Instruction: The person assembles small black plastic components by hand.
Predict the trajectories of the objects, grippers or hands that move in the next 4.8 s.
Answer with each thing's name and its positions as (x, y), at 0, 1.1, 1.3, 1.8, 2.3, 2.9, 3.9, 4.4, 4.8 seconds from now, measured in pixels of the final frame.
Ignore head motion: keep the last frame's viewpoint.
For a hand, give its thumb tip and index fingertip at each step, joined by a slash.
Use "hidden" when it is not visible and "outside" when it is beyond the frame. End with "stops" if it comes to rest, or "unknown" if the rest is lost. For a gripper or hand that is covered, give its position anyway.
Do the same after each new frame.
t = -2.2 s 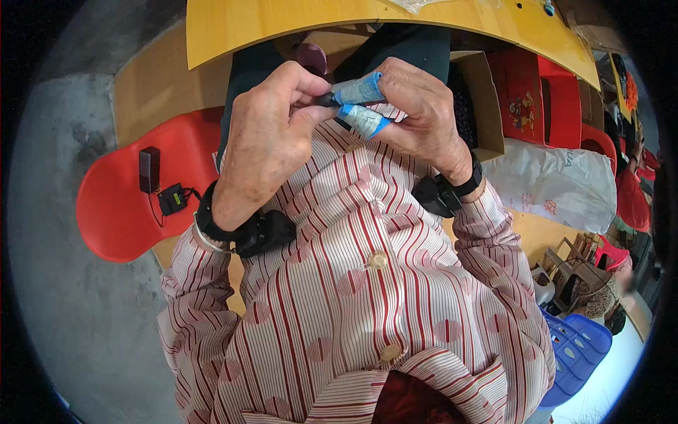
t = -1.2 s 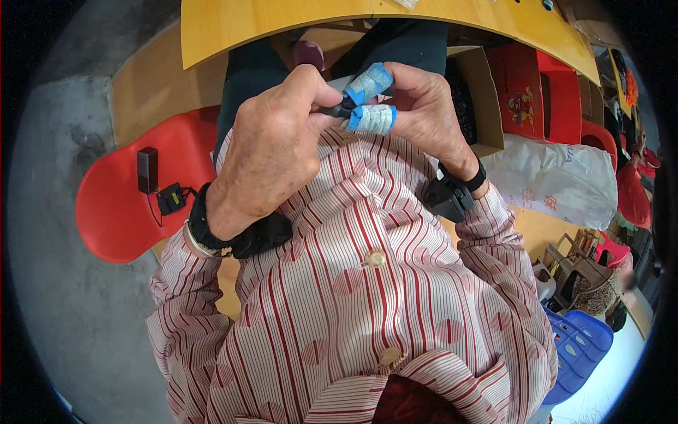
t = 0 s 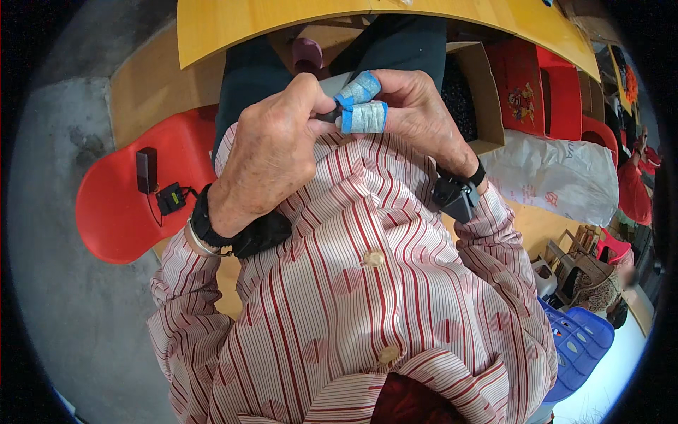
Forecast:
left hand: (320, 117)/(321, 105) (322, 113)/(320, 104) (319, 118)/(320, 106) (318, 115)/(325, 102) (320, 119)/(331, 104) (316, 118)/(336, 101) (315, 110)/(319, 80) (329, 106)/(328, 80) (326, 117)/(326, 81)
right hand: (349, 121)/(336, 106) (355, 104)/(334, 102) (357, 104)/(332, 101) (351, 109)/(329, 98) (358, 116)/(333, 99) (349, 131)/(330, 106) (337, 146)/(354, 110) stops

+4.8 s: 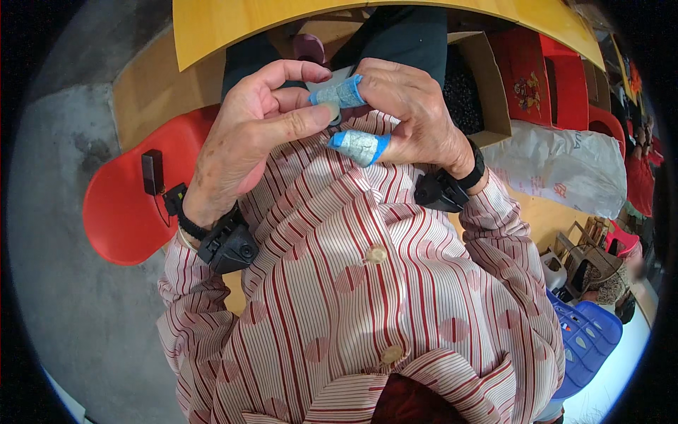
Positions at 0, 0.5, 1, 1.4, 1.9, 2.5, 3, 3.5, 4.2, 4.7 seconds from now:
small black plastic component: (335, 120) (336, 121) (338, 124) (337, 126) (336, 126) (346, 128) (351, 131) (345, 129) (363, 113) (342, 104)
left hand: (325, 112)/(325, 76) (328, 118)/(332, 76) (331, 117)/(329, 84) (332, 115)/(330, 85) (332, 111)/(333, 84) (328, 134)/(347, 95) (346, 136)/(358, 111) (323, 123)/(351, 104) (372, 131)/(359, 96) (343, 112)/(344, 86)
right hand: (338, 143)/(352, 107) (339, 145)/(354, 111) (340, 145)/(350, 108) (340, 142)/(350, 109) (339, 138)/(347, 105) (353, 144)/(343, 119) (360, 147)/(340, 115) (354, 136)/(332, 119) (387, 103)/(334, 106) (362, 104)/(329, 105)

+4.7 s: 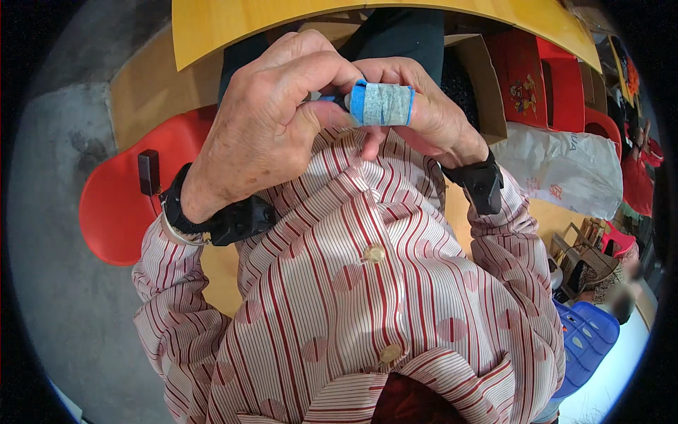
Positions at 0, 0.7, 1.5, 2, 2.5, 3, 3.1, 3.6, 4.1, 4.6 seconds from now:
small black plastic component: (341, 102) (357, 107) (355, 105) (355, 106) (358, 106) (349, 96) (347, 100) (344, 113) (347, 98) (351, 92)
left hand: (342, 110)/(343, 85) (355, 121)/(351, 92) (359, 119)/(356, 89) (353, 125)/(355, 94) (354, 121)/(355, 94) (357, 139)/(361, 72) (359, 141)/(356, 62) (356, 143)/(359, 78) (355, 134)/(364, 71) (331, 100)/(352, 75)
right hand: (362, 102)/(328, 103) (378, 102)/(341, 111) (390, 97)/(339, 102) (371, 105)/(338, 108) (374, 101)/(331, 99) (356, 126)/(360, 92) (350, 129)/(355, 92) (339, 146)/(367, 107) (340, 134)/(358, 99) (379, 81)/(332, 75)

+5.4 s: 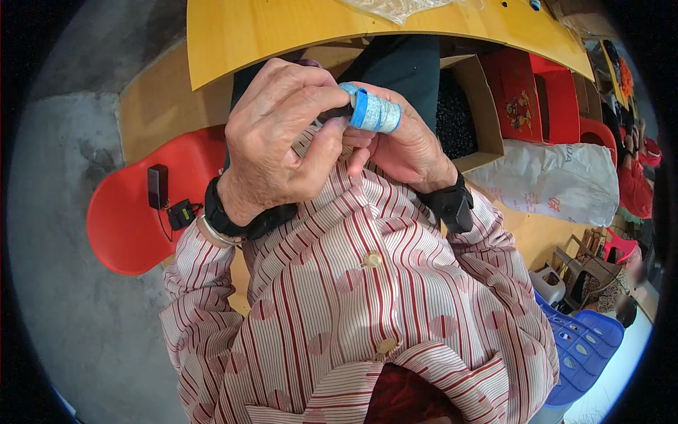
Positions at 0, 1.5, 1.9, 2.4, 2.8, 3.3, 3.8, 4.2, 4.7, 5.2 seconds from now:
small black plastic component: (336, 112) (337, 127) (341, 139) (344, 148) (345, 154) (352, 157) (343, 140) (348, 147) (347, 146) (342, 152)
left hand: (328, 121)/(341, 99) (339, 176)/(335, 92) (357, 203)/(345, 107) (356, 203)/(346, 114) (324, 155)/(343, 143) (341, 154)/(360, 147) (342, 141)/(353, 131) (337, 134)/(350, 133) (366, 215)/(354, 98) (371, 207)/(356, 106)
right hand: (369, 103)/(332, 104) (328, 149)/(350, 112) (328, 169)/(358, 132) (332, 177)/(363, 142) (343, 188)/(353, 144) (345, 194)/(349, 149) (345, 169)/(355, 131) (346, 171)/(346, 130) (344, 182)/(362, 142) (341, 188)/(359, 149)

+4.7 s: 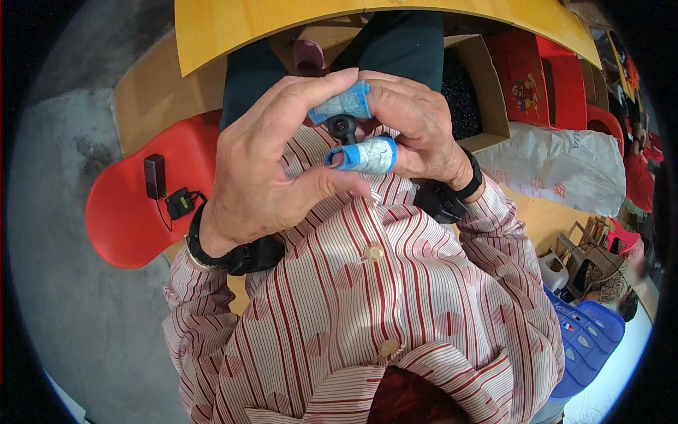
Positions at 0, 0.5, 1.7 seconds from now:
small black plastic component: (342, 127) (338, 133) (363, 28)
left hand: (365, 202)/(349, 74) (371, 194)/(351, 82) (354, 34)/(365, 9)
right hand: (341, 166)/(359, 122) (338, 173)/(357, 130) (404, 27)/(348, 35)

